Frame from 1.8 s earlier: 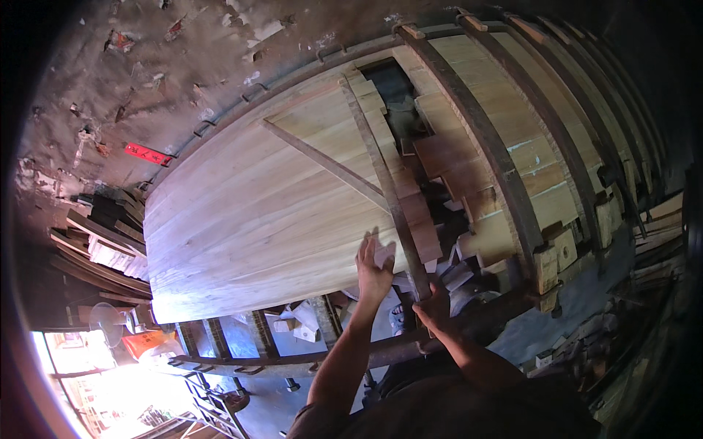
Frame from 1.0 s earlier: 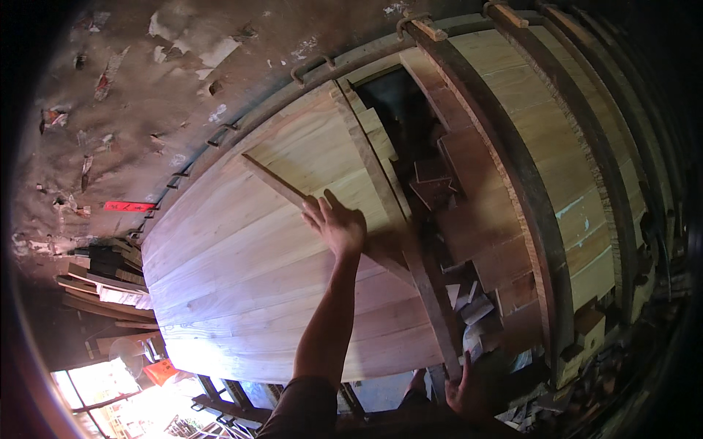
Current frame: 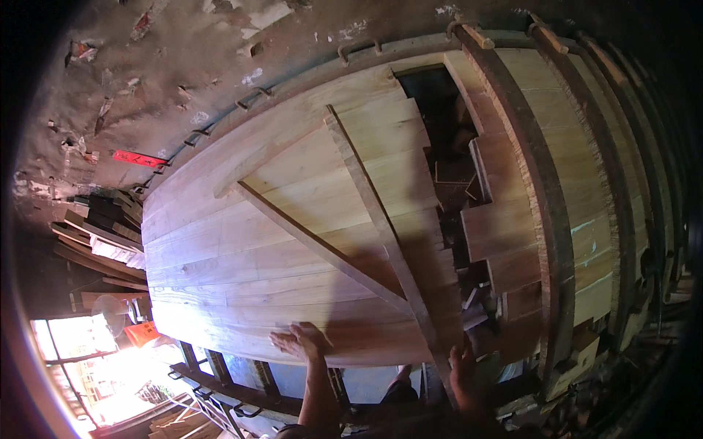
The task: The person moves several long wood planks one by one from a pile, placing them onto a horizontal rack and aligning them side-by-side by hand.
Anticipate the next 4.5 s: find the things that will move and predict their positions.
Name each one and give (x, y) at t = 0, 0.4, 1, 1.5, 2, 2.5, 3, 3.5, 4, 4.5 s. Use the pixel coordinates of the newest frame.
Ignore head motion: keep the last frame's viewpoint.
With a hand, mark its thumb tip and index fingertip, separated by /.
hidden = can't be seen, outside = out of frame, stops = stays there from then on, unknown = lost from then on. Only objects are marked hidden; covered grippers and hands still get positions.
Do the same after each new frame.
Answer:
large triangular wooden try square: (384, 228) (394, 224) (422, 219) (413, 222) (404, 230) (428, 209) (424, 217) (424, 220) (437, 245) (433, 243)
left hand: (292, 325)/(271, 333) (274, 355)/(272, 360) (282, 358)/(276, 355) (338, 296)/(309, 284) (380, 245)/(350, 229) (391, 210)/(364, 192) (386, 210)/(360, 192) (388, 208)/(361, 190) (389, 205)/(356, 188) (390, 206)/(363, 185)
right hand: (457, 346)/(461, 336) (485, 338)/(472, 330) (485, 333)/(475, 329) (460, 367)/(466, 358) (431, 392)/(455, 378) (433, 383)/(452, 372) (438, 381)/(462, 356) (437, 380)/(459, 357) (441, 378)/(465, 352) (465, 313)/(474, 292)

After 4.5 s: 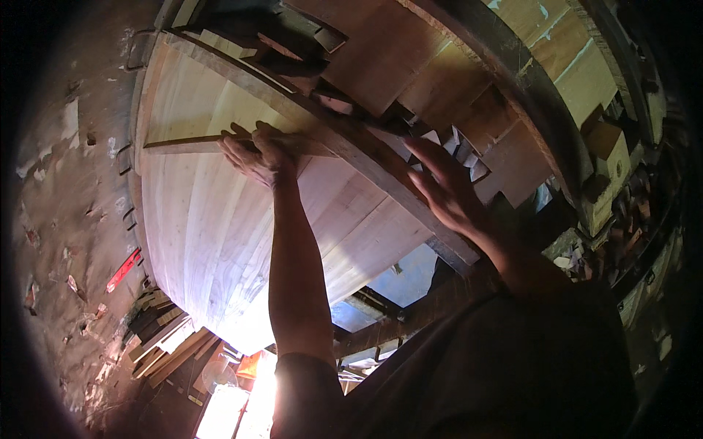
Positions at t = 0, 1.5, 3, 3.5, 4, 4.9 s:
large triangular wooden try square: (319, 128) (291, 99) stops
left hand: (259, 129)/(228, 133) (364, 233)/(335, 222) (333, 209)/(308, 199) (336, 205)/(310, 193) (338, 206)/(314, 193) (347, 211)/(320, 198)
right hand: (415, 176)/(411, 144) (410, 123)/(415, 127) (356, 139)/(359, 122) (308, 79)/(300, 67) (290, 76)/(298, 70) (219, 17)/(230, 7)

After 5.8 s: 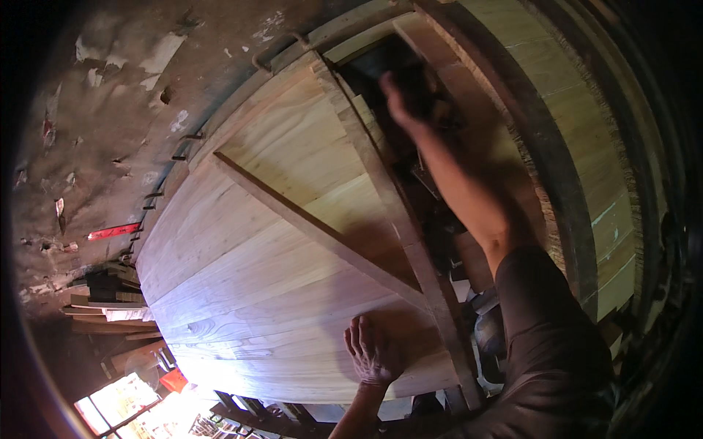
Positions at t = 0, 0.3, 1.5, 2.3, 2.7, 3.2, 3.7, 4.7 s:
left hand: (396, 343)/(380, 323) (396, 341)/(379, 321) (392, 342)/(378, 323) (394, 333)/(382, 315) (399, 338)/(392, 316) (396, 350)/(384, 332) outside (186, 412)/(189, 401)
right hand: (392, 69)/(390, 62) (388, 70)/(388, 69) (375, 95)/(377, 98) (432, 225)/(420, 208) (447, 207)/(439, 181) (398, 378)/(393, 357) (310, 433)/(309, 420) (212, 367)/(208, 358)

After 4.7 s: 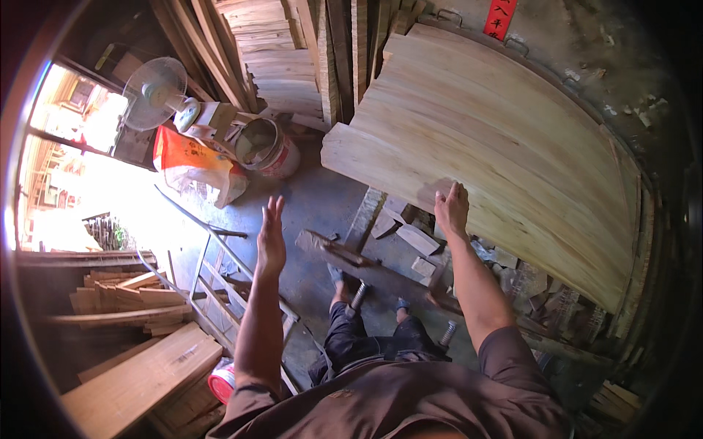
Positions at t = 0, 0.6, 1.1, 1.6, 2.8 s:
left hand: (264, 211)/(274, 198) (315, 65)/(325, 73) (355, 72)/(368, 81) (360, 68)/(367, 77) (365, 84)/(377, 97)
right hand: (438, 193)/(456, 181) (426, 180)/(454, 172) (423, 174)/(450, 165) stops

